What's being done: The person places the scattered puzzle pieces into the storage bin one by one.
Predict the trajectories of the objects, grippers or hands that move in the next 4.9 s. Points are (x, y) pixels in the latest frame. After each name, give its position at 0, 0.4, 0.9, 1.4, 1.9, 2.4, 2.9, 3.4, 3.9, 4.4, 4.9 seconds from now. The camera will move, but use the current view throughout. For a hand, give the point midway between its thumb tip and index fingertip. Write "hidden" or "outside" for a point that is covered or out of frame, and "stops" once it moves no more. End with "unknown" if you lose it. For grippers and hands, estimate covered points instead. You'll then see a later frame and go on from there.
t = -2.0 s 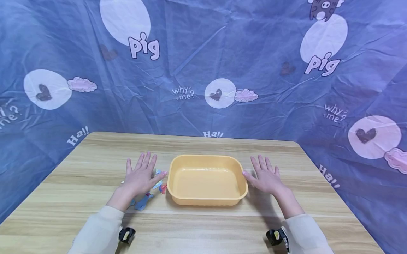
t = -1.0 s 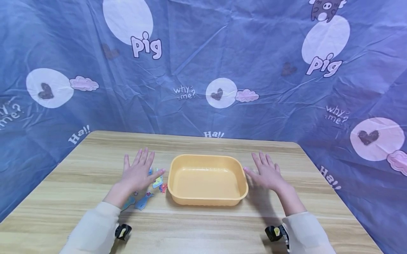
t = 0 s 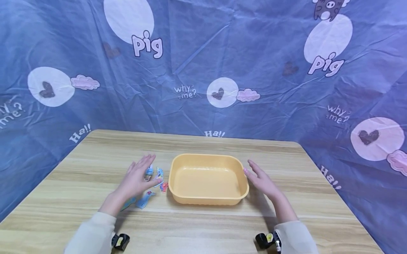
left hand: (160, 169) (163, 175) (166, 179) (168, 184) (169, 188) (169, 188) unknown
right hand: (251, 166) (248, 169) (246, 170) stops

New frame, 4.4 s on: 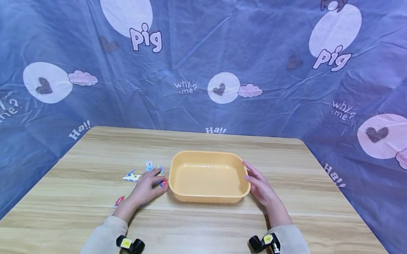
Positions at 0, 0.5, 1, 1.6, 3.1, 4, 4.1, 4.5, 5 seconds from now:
red and blue puzzle piece: (164, 184) (163, 183) (161, 180) (161, 176) (160, 161) (180, 150) (183, 150) (200, 150) (214, 152)
left hand: (170, 187) (169, 186) (167, 184) (166, 179) (165, 164) (186, 153) (189, 153) (206, 154) (220, 156)

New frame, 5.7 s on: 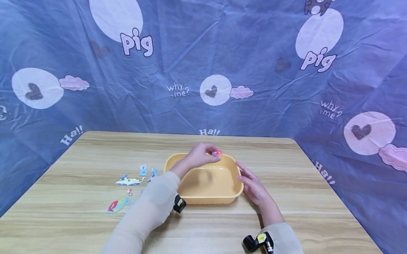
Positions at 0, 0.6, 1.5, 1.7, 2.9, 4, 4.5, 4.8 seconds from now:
red and blue puzzle piece: (217, 153) (219, 156) (221, 159) (222, 160) (223, 168) stops
left hand: (223, 157) (225, 160) (227, 162) (227, 163) (228, 172) (227, 174) stops

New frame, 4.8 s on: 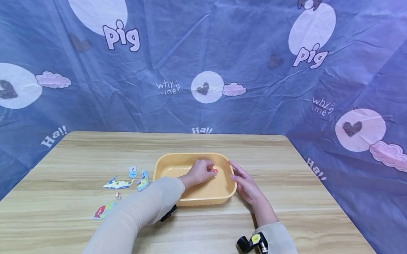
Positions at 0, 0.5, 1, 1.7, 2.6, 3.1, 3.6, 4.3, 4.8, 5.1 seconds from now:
left hand: (217, 174) (221, 170) (218, 160) (215, 151) (193, 149) (169, 149) (143, 161) (124, 178) (117, 185) (116, 188)

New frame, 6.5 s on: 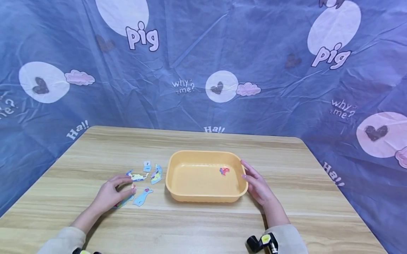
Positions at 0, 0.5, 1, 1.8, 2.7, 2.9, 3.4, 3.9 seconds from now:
tiny pink and cream puzzle piece: (133, 187) (132, 187) (132, 187) (134, 187) (133, 186) (133, 186) (133, 182) (133, 176)
left hand: (136, 188) (136, 189) (136, 189) (137, 189) (136, 188) (137, 187) (136, 183) (135, 177)

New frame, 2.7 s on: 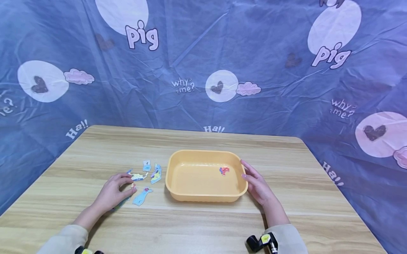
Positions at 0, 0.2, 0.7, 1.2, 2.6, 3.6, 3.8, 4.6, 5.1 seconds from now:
tiny pink and cream puzzle piece: (133, 186) (133, 186) (133, 182) (132, 175) (148, 158) (165, 151) (169, 150) (188, 149) (199, 150)
left hand: (136, 187) (136, 187) (136, 183) (135, 177) (152, 160) (169, 152) (173, 151) (193, 150) (204, 151)

